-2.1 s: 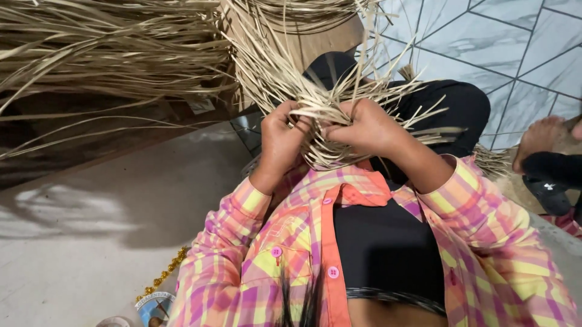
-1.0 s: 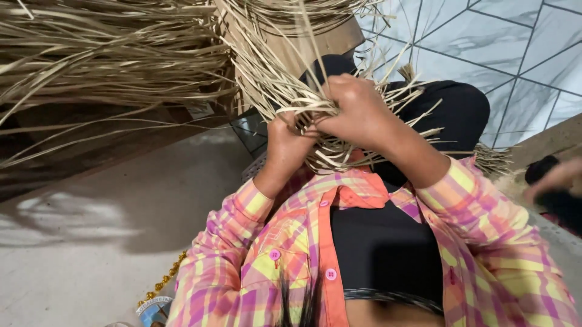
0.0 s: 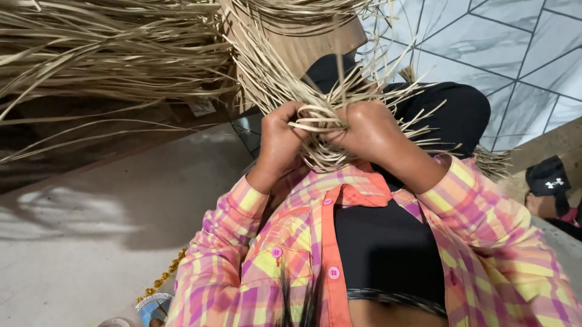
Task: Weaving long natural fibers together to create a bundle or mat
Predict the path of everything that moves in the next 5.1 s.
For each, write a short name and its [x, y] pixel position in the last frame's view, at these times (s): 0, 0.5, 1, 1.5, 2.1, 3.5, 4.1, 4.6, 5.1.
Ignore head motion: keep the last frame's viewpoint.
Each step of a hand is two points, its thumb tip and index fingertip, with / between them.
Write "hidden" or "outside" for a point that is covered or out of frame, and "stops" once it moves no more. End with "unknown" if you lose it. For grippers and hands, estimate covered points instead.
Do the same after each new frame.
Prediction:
partly woven palm fiber piece: [320, 125] [318, 121] [329, 127] [331, 113] [319, 126] [330, 116] [362, 111] [361, 121] [361, 121]
single palm fiber strand: hidden hidden hidden hidden hidden hidden hidden [398, 48] outside
left hand: [315, 121]/[311, 115] [312, 120]/[309, 115] [323, 136]/[324, 118] [321, 114]/[324, 102] [267, 67]/[268, 32] [317, 115]/[303, 114] [368, 140]/[370, 99] [317, 52]/[312, 13] [312, 51]/[310, 18]
right hand: [325, 134]/[342, 127] [322, 146]/[336, 139] [323, 111]/[323, 92] [327, 170]/[337, 150] [317, 164]/[334, 165] [334, 146]/[338, 141] [425, 42]/[424, 42] [400, 52]/[403, 40] outside

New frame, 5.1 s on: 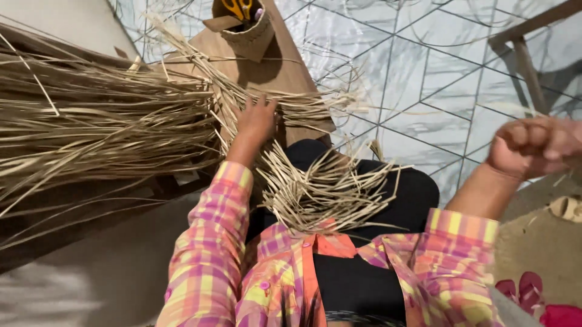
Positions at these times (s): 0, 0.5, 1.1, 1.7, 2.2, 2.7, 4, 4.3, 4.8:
single palm fiber strand: [505, 107] [495, 109] [337, 140] [351, 124] [324, 139] [342, 145] [329, 187] [339, 159] [350, 141]
left hand: [279, 124]/[277, 99] [394, 214]/[410, 202] [333, 153]/[342, 141] [257, 124]/[254, 135] [305, 135]/[299, 141] [318, 146]/[330, 138] [257, 62]/[223, 35] [332, 163]/[332, 157] [275, 150]/[267, 156]
right hand: [559, 138]/[551, 157] outside [341, 147]/[336, 137] [430, 117]/[428, 117] [338, 136]/[332, 135] [342, 145]/[344, 147] [336, 199]/[332, 194] [338, 163]/[338, 160] [415, 130]/[415, 130]

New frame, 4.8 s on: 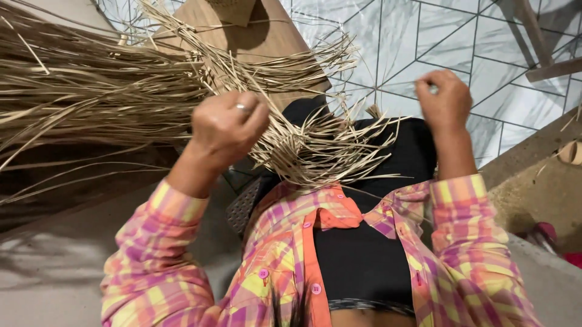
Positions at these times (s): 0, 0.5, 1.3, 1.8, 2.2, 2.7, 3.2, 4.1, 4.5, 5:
single palm fiber strand: [350, 96] [309, 132] [310, 121] [311, 101] [324, 112] [338, 106] [351, 104] [331, 113] [319, 124] [310, 122]
left hand: [268, 103]/[261, 112] [310, 128]/[306, 131] [307, 116]/[302, 126] [230, 68]/[248, 51] [309, 103]/[307, 97] [318, 106]/[329, 91] [312, 105]/[309, 108] [314, 112]/[322, 89] [302, 123]/[307, 120] [122, 108]/[125, 108]
right hand: [420, 86]/[420, 86] [315, 135]/[306, 140] [320, 124]/[311, 124] [337, 116]/[339, 118] [331, 116]/[334, 118] [339, 112]/[339, 108] [377, 93]/[376, 91] [324, 116]/[324, 116] [327, 132]/[329, 131] [348, 119]/[348, 117]

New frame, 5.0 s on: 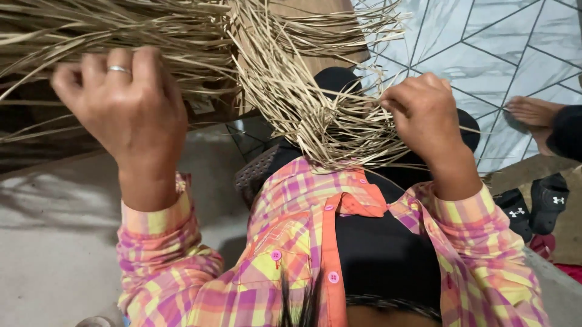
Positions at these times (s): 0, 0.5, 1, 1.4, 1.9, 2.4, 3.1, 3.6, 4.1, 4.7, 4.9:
partly woven palm fiber piece: [326, 123] [326, 123] [326, 123] [326, 123] [326, 123] [326, 123] [326, 123] [326, 123] [326, 123] [305, 131] [306, 131]
single palm fiber strand: [350, 98] [340, 113] [322, 112] [316, 116] [323, 112] [320, 115] [310, 113] [310, 115] [310, 112] [349, 134] [345, 161]
left hand: [150, 53]/[154, 54] [302, 126]/[311, 89] [237, 128]/[243, 123] [302, 119]/[296, 124] [317, 109]/[314, 107] [318, 106]/[314, 111] [294, 125]/[294, 118] [295, 121]/[295, 115] [303, 124]/[301, 119] stops
right hand: [387, 101]/[388, 99] [370, 116]/[358, 112] [391, 112]/[380, 105] [329, 114]/[326, 111] [326, 119]/[327, 110] [324, 117]/[328, 110] [327, 110]/[327, 102] [326, 109]/[326, 107] [324, 111]/[323, 107] [311, 129]/[315, 132] [309, 134]/[314, 137]

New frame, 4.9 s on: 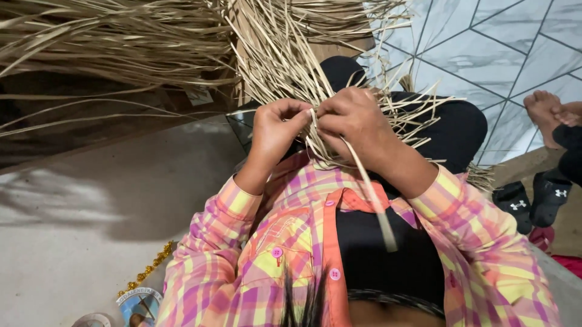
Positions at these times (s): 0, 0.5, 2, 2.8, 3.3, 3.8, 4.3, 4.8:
partly woven palm fiber piece: [315, 123] [318, 120] [327, 122] [321, 120] [322, 116] [332, 120] [327, 120] [324, 118]
right hand: [316, 126]/[321, 129] [327, 125]/[325, 126] [319, 108]/[323, 103] [329, 131]/[324, 127] [324, 133]/[320, 136] [335, 114]/[342, 106] [329, 124]/[335, 117] [326, 126]/[335, 118]

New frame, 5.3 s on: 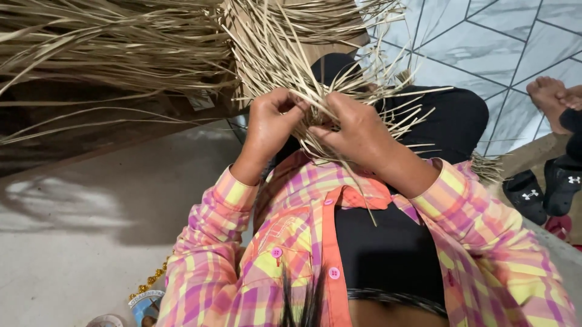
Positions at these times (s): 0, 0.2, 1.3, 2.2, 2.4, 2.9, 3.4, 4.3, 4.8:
partly woven palm fiber piece: [315, 116] [318, 119] [326, 120] [322, 119] [315, 119] [328, 117] [329, 117] [319, 117] [328, 119]
left hand: [311, 108]/[306, 108] [310, 108]/[306, 108] [318, 106]/[315, 105] [310, 109]/[307, 107] [311, 107]/[306, 107] [318, 111]/[313, 109] [323, 108]/[320, 107] [309, 109]/[310, 103] [314, 112]/[316, 99]
right hand: [316, 127]/[326, 113] [332, 116]/[329, 103] [322, 100]/[332, 97] [326, 108]/[333, 100] [318, 117]/[333, 117] [337, 103]/[336, 81] [322, 93]/[332, 96] [321, 118]/[340, 117] [327, 112]/[329, 105]

